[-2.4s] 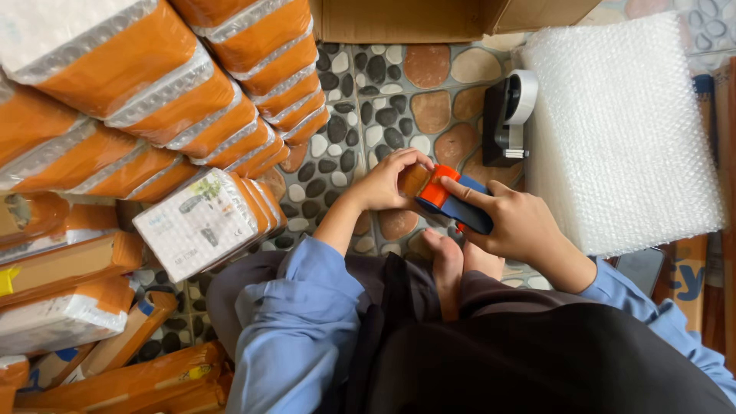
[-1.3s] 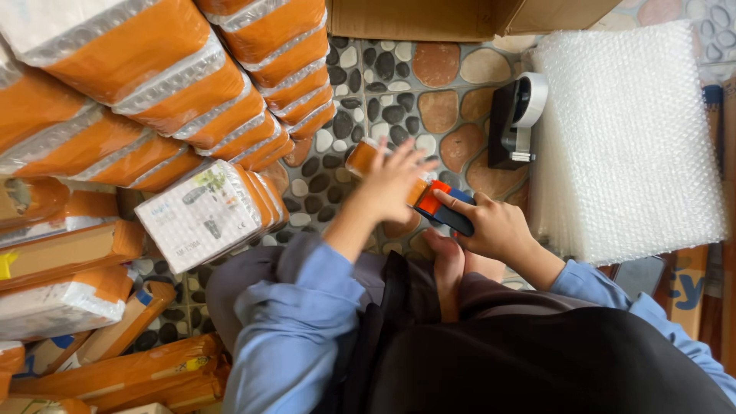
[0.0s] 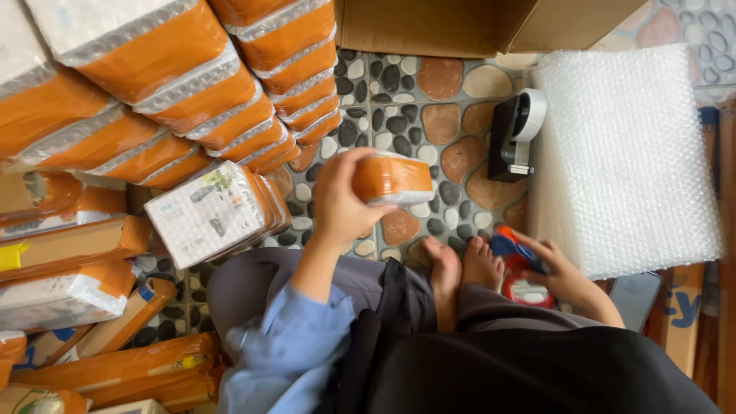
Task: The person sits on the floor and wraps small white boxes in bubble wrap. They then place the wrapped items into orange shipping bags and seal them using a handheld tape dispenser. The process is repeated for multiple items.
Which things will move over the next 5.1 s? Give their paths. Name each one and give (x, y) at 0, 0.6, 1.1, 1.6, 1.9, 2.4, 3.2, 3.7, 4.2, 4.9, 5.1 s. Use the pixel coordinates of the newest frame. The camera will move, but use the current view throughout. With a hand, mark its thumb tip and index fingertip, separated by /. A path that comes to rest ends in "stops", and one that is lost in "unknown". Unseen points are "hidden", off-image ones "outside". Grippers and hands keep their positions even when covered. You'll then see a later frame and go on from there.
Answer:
white box in bubble wrap and orange tape: (393, 181) (182, 224) stops
bubble wrap sheet: (627, 161) (627, 161) (627, 161) (635, 158) (539, 153) (424, 184) (425, 186) (421, 187) (422, 187) (430, 178) (430, 178)
small white product box: hidden hidden hidden hidden hidden hidden outside outside outside (422, 127) (424, 142)
left hand: (398, 209)/(375, 150) (139, 242)/(129, 222) (128, 239)/(117, 219) (279, 260)/(267, 256) (436, 219)/(439, 197) (386, 190)/(386, 148) (385, 184)/(382, 151) (383, 183)/(382, 150) (384, 182)/(383, 150) (403, 167)/(386, 129) (406, 178)/(383, 140)
right hand: (520, 280)/(515, 235) (548, 262)/(554, 275) (577, 229)/(600, 220) (623, 222)/(626, 183) (463, 231)/(454, 176) (418, 239)/(421, 213) outside outside outside (448, 147)/(447, 146) (445, 179)/(441, 168)

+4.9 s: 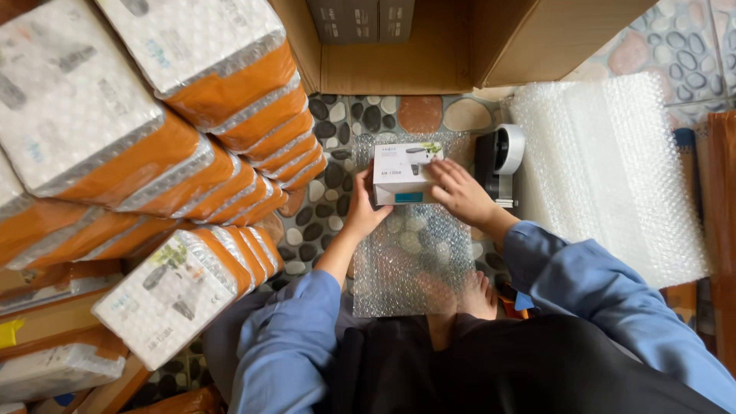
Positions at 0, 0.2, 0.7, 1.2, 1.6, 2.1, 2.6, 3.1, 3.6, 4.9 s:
bubble wrap sheet: (414, 227) (414, 227) (414, 227) (414, 227) (414, 227) (419, 206) (415, 224) (422, 228) (428, 224) (435, 221)
small white product box: (408, 171) (411, 183) (416, 170) (413, 169) (416, 171) (416, 171) (417, 226) (420, 228) (418, 228) (424, 219)
left hand: (393, 207)/(373, 172) (398, 216)/(371, 180) (399, 199)/(376, 164) (396, 199)/(374, 164) (398, 240)/(370, 193) (423, 289)/(419, 275) (408, 248)/(407, 252) (401, 195)/(400, 197) (401, 199)/(399, 202) (409, 219)/(415, 202)
right hand: (435, 189)/(434, 189) (436, 218)/(431, 208) (430, 197)/(445, 158) (429, 196)/(443, 156) (438, 232)/(457, 194) (435, 284)/(434, 280) (437, 244)/(442, 242) (410, 197)/(413, 193) (400, 219)/(402, 208) (417, 230)/(408, 223)

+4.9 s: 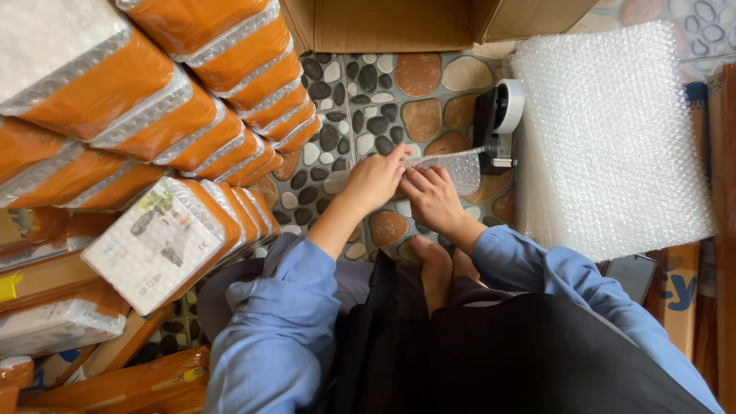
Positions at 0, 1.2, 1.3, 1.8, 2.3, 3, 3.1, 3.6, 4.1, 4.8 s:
bubble wrap sheet: (425, 176) (411, 176) (412, 176) (411, 178) (412, 178) (410, 177) (409, 177) (411, 176) (414, 177) (406, 182)
left hand: (399, 176)/(406, 159) (400, 186)/(414, 179) (400, 186)/(414, 181) (398, 187)/(414, 182) (399, 187)/(415, 182) (397, 188)/(413, 183) (397, 188)/(412, 184) (397, 185)/(402, 181) (376, 186)/(369, 172) (405, 206)/(394, 185)
right hand: (408, 188)/(398, 182) (500, 173)/(501, 179) (502, 172)/(502, 176) (501, 177)/(499, 174) (501, 181)/(501, 180) (500, 169)/(496, 176) (451, 171)/(450, 175) (408, 188)/(426, 189) (391, 212)/(397, 189) (421, 210)/(414, 172)

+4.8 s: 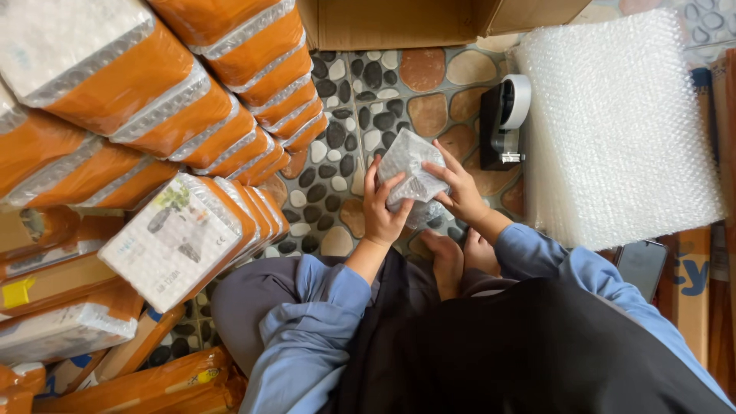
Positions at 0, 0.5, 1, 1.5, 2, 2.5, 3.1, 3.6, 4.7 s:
bubble wrap sheet: (414, 173) (422, 185) (420, 184) (423, 185) (421, 188) (419, 184) (427, 193) (431, 171) (430, 197)
small white product box: (414, 176) (422, 187) (420, 185) (423, 185) (421, 188) (419, 184) (428, 191) (431, 176) (430, 197)
left hand: (415, 195)/(403, 174) (417, 187)/(411, 169) (422, 195)/(431, 173) (424, 196)/(435, 191) (420, 194)/(433, 192) (427, 202)/(416, 206) (407, 191)/(400, 194) (424, 209)/(413, 178) (425, 198)/(422, 188)
right hand: (431, 198)/(423, 161) (425, 180)/(428, 145) (435, 181)/(433, 184) (514, 140)/(516, 145) (470, 181)/(471, 184) (428, 195)/(453, 203) (463, 179)/(461, 182) (441, 204)/(455, 151) (437, 194)/(436, 177)

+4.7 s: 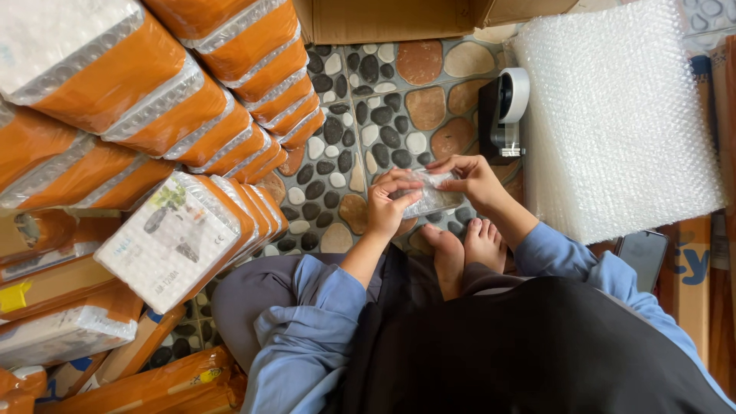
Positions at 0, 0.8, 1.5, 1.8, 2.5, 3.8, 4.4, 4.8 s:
blue and orange handheld tape dispenser: (522, 250) (522, 250) (522, 250) (524, 248) (527, 244) (468, 191) (441, 194) (450, 184)
bubble wrap sheet: (428, 192) (427, 188) (429, 188) (423, 188) (423, 188) (425, 185) (386, 169) (410, 177)
small white product box: (428, 192) (427, 188) (429, 188) (423, 188) (423, 188) (425, 185) (386, 169) (410, 177)
left hand: (423, 194)/(420, 183) (432, 199)/(434, 191) (437, 201)/(436, 189) (428, 197)/(433, 207) (429, 201)/(421, 184) (444, 224)/(455, 147) (381, 193)/(388, 137) (432, 208)/(433, 161)
right hand: (434, 189)/(433, 172) (512, 145)/(518, 137) (484, 178)/(483, 177) (432, 187)/(440, 198) (521, 247)/(525, 237) (480, 226)/(453, 173) (450, 224)/(426, 180) (459, 218)/(437, 166)

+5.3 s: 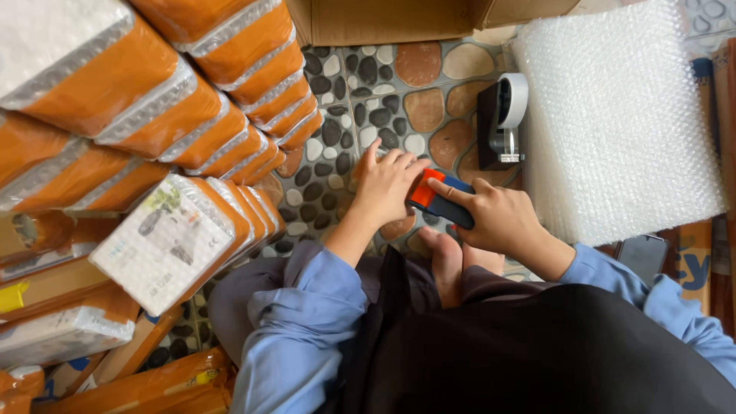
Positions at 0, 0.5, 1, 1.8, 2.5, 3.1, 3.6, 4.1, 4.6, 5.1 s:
blue and orange handheld tape dispenser: (444, 198) (449, 214) (440, 199) (441, 202) (539, 252) (515, 267) stops
bubble wrap sheet: (391, 182) (384, 182) (387, 182) (383, 182) (388, 165) (213, 279) (91, 283) (172, 218) (146, 222) (146, 222)
small white product box: (391, 182) (384, 182) (387, 182) (383, 182) (388, 165) (213, 279) (91, 283) (172, 218) (146, 222) (146, 222)
left hand: (405, 214)/(428, 165) (364, 200)/(372, 152) (411, 221)/(420, 177) (379, 204)/(413, 159) (345, 164)/(334, 152) (266, 349)/(154, 302) (107, 360)/(65, 300) (134, 287)/(152, 259) (130, 288)/(136, 262) (168, 278)/(177, 268)
right hand: (457, 235)/(427, 184) (457, 243)/(435, 201) (452, 233)/(429, 182) (454, 232)/(421, 191) (527, 237)/(528, 238) (324, 267)/(318, 206) (178, 252)/(185, 202) (257, 201)/(245, 203) (227, 212)/(228, 205) (222, 210)/(234, 198)

